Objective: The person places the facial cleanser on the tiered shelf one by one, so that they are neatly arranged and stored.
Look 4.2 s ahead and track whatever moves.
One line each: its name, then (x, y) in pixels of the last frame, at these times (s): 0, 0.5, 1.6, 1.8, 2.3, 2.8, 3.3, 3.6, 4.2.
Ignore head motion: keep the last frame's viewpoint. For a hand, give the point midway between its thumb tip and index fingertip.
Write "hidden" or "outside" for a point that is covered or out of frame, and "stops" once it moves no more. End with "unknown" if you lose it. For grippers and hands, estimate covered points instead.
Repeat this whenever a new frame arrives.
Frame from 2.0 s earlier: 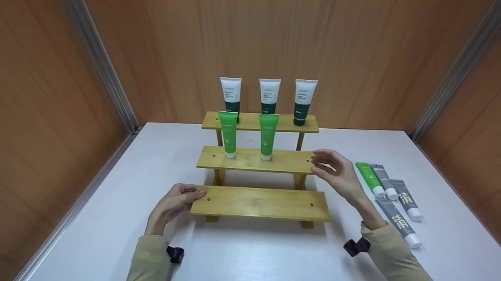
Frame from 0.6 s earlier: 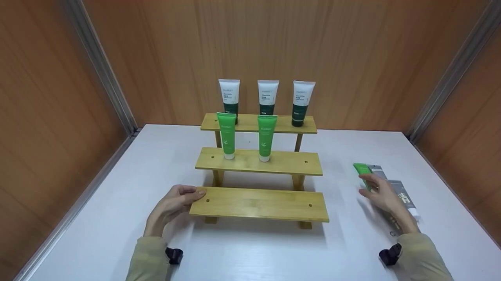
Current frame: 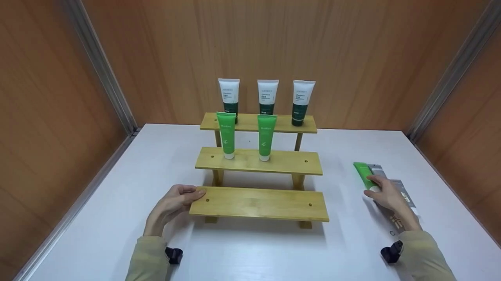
green cleanser tube: (367, 177) (359, 177) (353, 193) (353, 194) (352, 194) (353, 194) (352, 193) (354, 190) (353, 180)
right hand: (363, 185) (357, 188) (357, 193) (355, 192) (354, 194) (353, 195) (353, 194) (354, 191) (353, 183)

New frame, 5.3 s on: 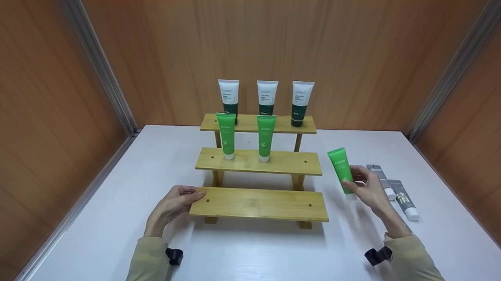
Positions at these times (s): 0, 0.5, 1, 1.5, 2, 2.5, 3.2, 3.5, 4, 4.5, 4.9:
green cleanser tube: (343, 172) (340, 167) (338, 159) (334, 152) (327, 146) (319, 143) (309, 141) (306, 141) stops
right hand: (341, 175) (338, 170) (335, 162) (330, 155) (323, 150) (315, 146) (303, 143) stops

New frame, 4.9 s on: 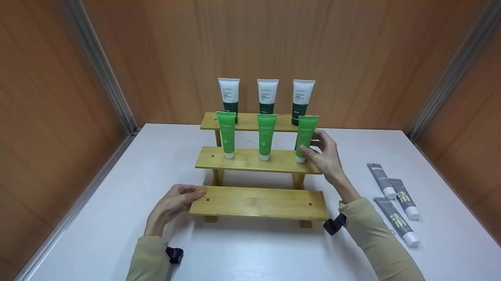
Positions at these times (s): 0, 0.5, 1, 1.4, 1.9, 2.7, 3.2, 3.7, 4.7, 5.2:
gray cleanser tube: (396, 221) (396, 221) (396, 221) (396, 221) (396, 221) (396, 221) (393, 220) (386, 217) (370, 210) (373, 211)
right hand: (300, 140) (304, 141) (321, 152) (337, 165) (360, 186) (380, 203) (382, 209) (376, 212) (357, 207) (371, 208)

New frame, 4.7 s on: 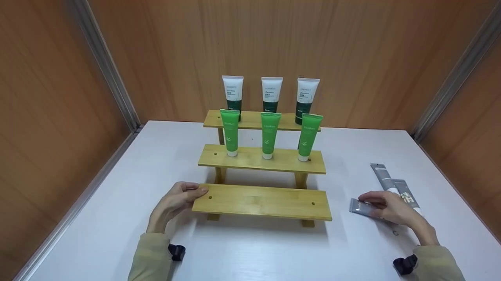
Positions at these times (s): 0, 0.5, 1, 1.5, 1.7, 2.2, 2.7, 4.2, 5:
gray cleanser tube: (374, 211) (377, 212) (377, 213) (376, 213) (376, 212) (373, 204) (373, 198) (368, 182) (363, 179)
right hand: (360, 208) (374, 208) (375, 212) (374, 214) (374, 212) (373, 206) (371, 200) (367, 186) (360, 180)

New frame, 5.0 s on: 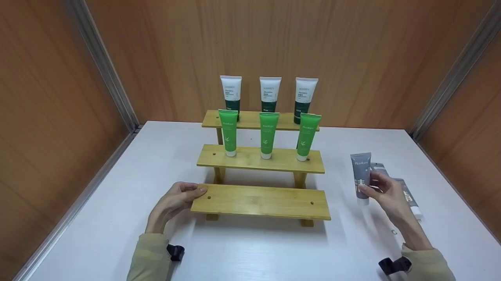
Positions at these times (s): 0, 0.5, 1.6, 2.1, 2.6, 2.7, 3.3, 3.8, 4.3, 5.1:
gray cleanser tube: (362, 178) (356, 174) (334, 171) (323, 171) (308, 170) (304, 169) (277, 170) (258, 171) (244, 170) (224, 175)
right hand: (359, 180) (352, 175) (328, 172) (316, 173) (302, 172) (298, 172) (272, 171) (253, 172) (238, 173) (219, 177)

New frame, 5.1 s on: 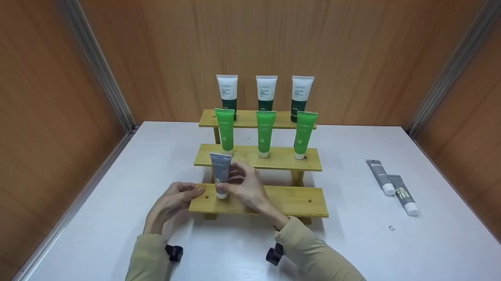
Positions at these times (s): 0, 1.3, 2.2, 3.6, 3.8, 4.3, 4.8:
right hand: (216, 177) (212, 179) (286, 179) (369, 177) (369, 179) (370, 182) (374, 185)

